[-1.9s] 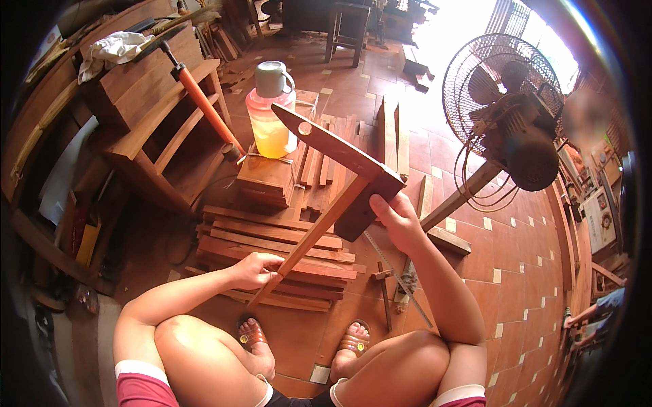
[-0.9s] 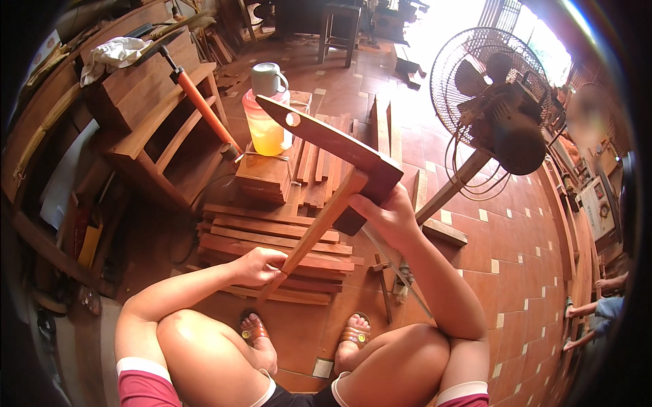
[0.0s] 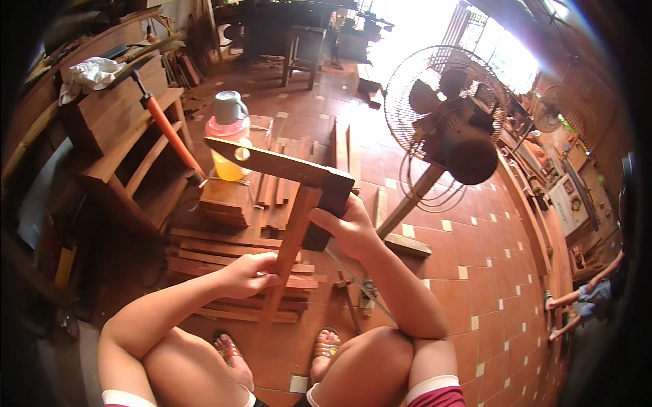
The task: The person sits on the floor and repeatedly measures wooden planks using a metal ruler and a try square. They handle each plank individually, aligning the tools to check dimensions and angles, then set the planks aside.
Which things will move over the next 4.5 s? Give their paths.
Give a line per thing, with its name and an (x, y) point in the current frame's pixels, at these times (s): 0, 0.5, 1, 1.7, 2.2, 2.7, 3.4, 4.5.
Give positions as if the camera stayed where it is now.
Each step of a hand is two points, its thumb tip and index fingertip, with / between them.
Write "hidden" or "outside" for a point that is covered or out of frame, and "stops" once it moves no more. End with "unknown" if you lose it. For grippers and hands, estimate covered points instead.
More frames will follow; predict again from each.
dark wooden try square: (308, 174) (301, 189) (300, 191) (297, 193) (302, 190) (297, 192) (301, 186) (290, 204)
long narrow wooden plank: (290, 246) (283, 257) (281, 263) (281, 271) (283, 272) (283, 266) stops
left hand: (277, 279)/(284, 270) (280, 285)/(277, 279) (281, 289)/(275, 281) (283, 290)/(277, 282) (285, 292)/(281, 282) (278, 289)/(290, 281) (280, 290)/(291, 284) (266, 266)/(269, 245)
right hand: (311, 214)/(315, 197) (302, 221)/(302, 206) (302, 224)/(301, 209) (296, 229)/(298, 212) (299, 228)/(303, 209) (299, 236)/(299, 213) (302, 228)/(305, 209) (290, 242)/(295, 216)

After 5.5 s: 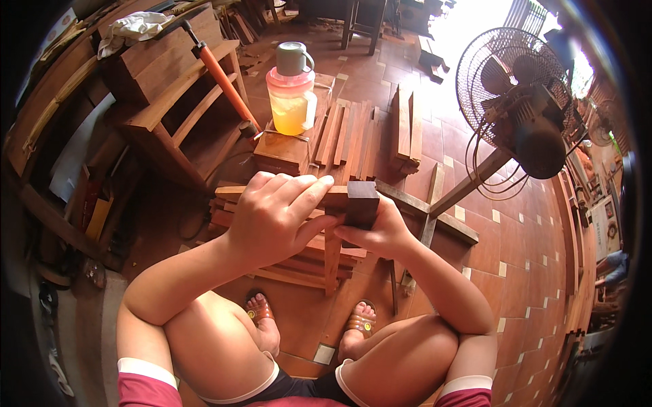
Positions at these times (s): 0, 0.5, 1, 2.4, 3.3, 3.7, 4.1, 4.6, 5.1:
dark wooden try square: (340, 196) (344, 195) (344, 194) (349, 181) (421, 132) (422, 130) (424, 129) (429, 131) (416, 127)
long narrow wooden plank: (332, 251) (335, 252) (336, 251) (341, 243) (339, 220) (338, 221) (338, 221) (339, 205) (340, 219)
left hand: (329, 220)/(326, 179) (332, 221)/(332, 180) (332, 220)/(330, 180) (333, 257)/(329, 232) (335, 256)/(327, 249) (334, 250)/(329, 242) (336, 251)/(330, 241) (332, 234)/(323, 225) (327, 253)/(338, 250)
right hand: (337, 231)/(337, 203) (339, 233)/(336, 203) (340, 231)/(335, 203) (349, 216)/(350, 199) (404, 172)/(409, 159) (404, 171)/(405, 156) (407, 169)/(410, 157) (410, 169)/(414, 157) (417, 172)/(406, 152)

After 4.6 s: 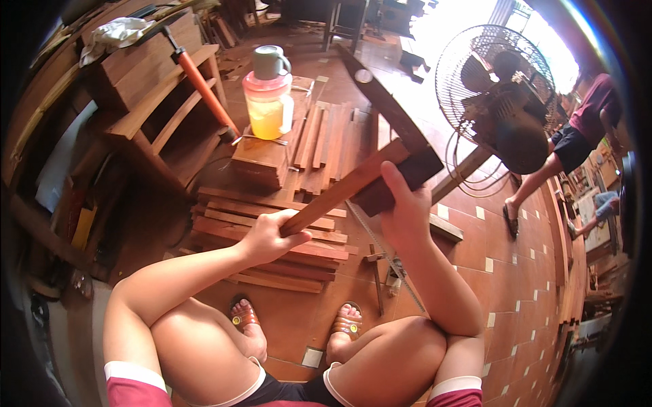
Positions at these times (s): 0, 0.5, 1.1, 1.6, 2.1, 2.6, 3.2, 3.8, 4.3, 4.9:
dark wooden try square: (404, 130) (390, 127) (386, 132) (390, 137) (395, 128) (402, 127) (406, 128) (405, 129) (424, 127) (440, 123)
long narrow wooden plank: (316, 209) (318, 222) (318, 229) (322, 231) (317, 212) (320, 213) (322, 211) (320, 214) (325, 215) (323, 220)
left hand: (310, 238)/(302, 229) (306, 257)/(317, 254) (305, 263)/(317, 261) (308, 264)/(316, 261) (309, 244)/(303, 233) (310, 244)/(304, 223) (307, 239)/(302, 220) (309, 242)/(301, 227) (302, 257)/(304, 241) (309, 246)/(297, 254)
right hand: (386, 169)/(390, 158) (391, 173)/(381, 153) (388, 178)/(375, 149) (376, 182)/(370, 161) (390, 173)/(383, 155) (389, 170)/(384, 150) (391, 169)/(387, 151) (391, 169)/(386, 153) (409, 165)/(404, 149) (426, 158)/(420, 140)

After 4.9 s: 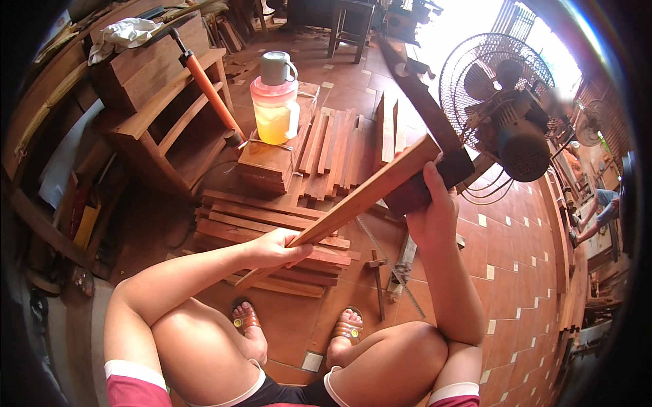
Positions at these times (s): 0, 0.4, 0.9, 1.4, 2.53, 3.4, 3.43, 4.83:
dark wooden try square: (443, 132) (436, 139) (409, 145) (431, 145) (418, 156) (422, 156) (421, 155) (404, 148)
long narrow wooden plank: (327, 225) (284, 176) (223, 186) (272, 202) (310, 201) (333, 235) (332, 235) (321, 227)
left hand: (313, 250)/(301, 258) (302, 224)/(291, 231) (215, 160)/(246, 152) (210, 153)/(252, 155) (266, 188)/(300, 212) (302, 275)/(310, 243) (303, 279)/(312, 251) (302, 267)/(291, 267)
right hand: (429, 166)/(423, 149) (424, 170)/(419, 159) (406, 175)/(402, 168) (425, 177)/(419, 167) (389, 209)/(405, 157) (402, 199)/(409, 171) (401, 199)/(408, 170) (380, 197)/(386, 164)

